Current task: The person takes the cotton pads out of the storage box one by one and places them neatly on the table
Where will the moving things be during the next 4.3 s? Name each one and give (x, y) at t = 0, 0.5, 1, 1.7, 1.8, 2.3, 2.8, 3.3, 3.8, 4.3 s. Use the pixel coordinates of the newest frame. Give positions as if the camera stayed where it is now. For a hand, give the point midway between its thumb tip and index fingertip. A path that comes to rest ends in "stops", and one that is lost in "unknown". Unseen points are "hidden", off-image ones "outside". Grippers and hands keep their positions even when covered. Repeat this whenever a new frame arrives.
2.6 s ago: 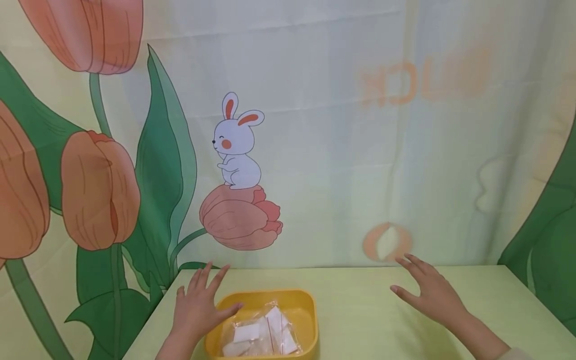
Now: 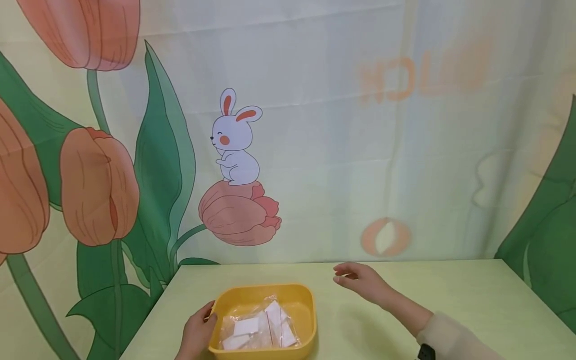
right hand: (322, 265) (306, 264) (287, 266) (264, 277) (262, 279) (259, 287) (260, 292) (258, 295) (255, 299) (257, 301)

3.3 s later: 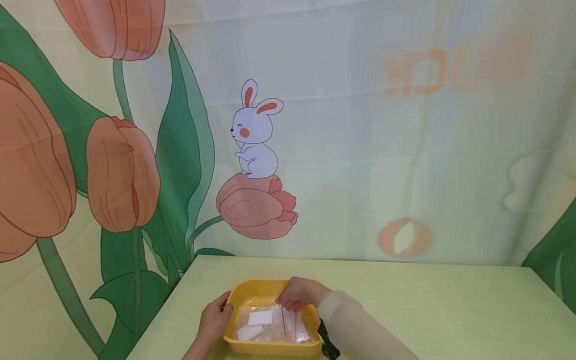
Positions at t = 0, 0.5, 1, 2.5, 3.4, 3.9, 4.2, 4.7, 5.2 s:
clear zip bag with white cotton pad: (272, 321) (272, 321) (272, 322) (275, 310) (285, 288) (293, 276) (300, 273) (322, 267) (346, 275)
right hand: (272, 290) (269, 294) (271, 296) (272, 280) (283, 256) (293, 248) (301, 245) (324, 245) (344, 253)

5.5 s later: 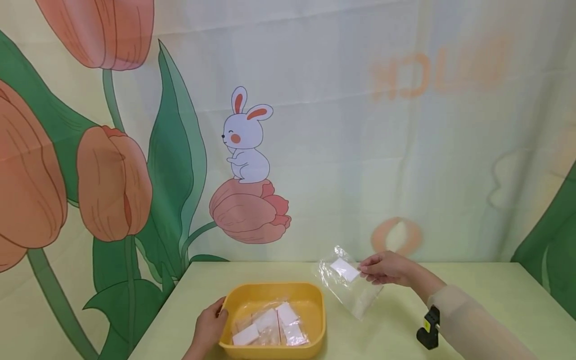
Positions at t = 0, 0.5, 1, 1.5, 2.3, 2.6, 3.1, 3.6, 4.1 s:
clear zip bag with white cotton pad: (348, 281) (360, 294) (371, 307) (381, 319) (388, 327) (390, 328) (391, 330) stops
right hand: (345, 261) (354, 271) (363, 283) (371, 294) (380, 302) stops

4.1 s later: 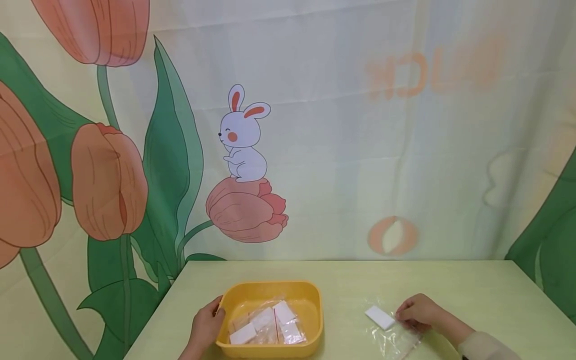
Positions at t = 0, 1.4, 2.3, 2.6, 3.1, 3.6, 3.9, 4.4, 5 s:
right hand: (379, 302) (377, 283) (357, 251) (343, 245) (317, 243) (294, 250) (282, 256) (269, 267) (263, 281)

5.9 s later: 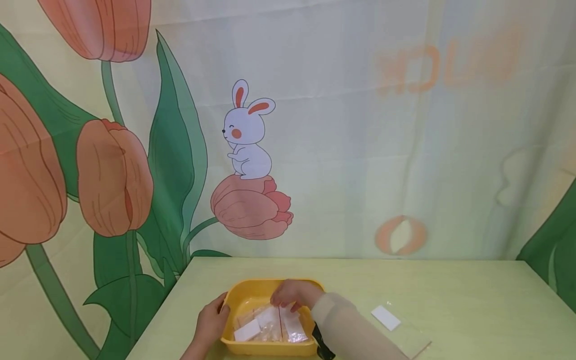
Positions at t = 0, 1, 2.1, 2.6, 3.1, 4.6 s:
clear zip bag with white cotton pad: (259, 324) (265, 323) (274, 301) (278, 290) (290, 282) (359, 265)
right hand: (267, 291) (271, 296) (279, 269) (283, 260) (294, 253) (353, 245)

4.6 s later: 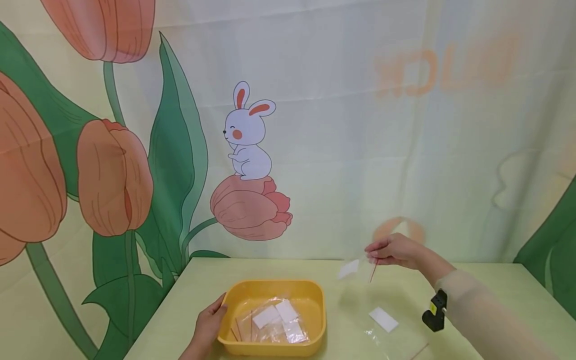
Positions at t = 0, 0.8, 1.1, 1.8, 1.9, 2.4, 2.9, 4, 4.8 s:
clear zip bag with white cotton pad: (357, 266) (393, 286) (406, 299) (416, 313) (418, 315) (421, 319) stops
right hand: (352, 245) (385, 264) (397, 274) (411, 291) (413, 293) (417, 300) (415, 298) (413, 290) (384, 256)

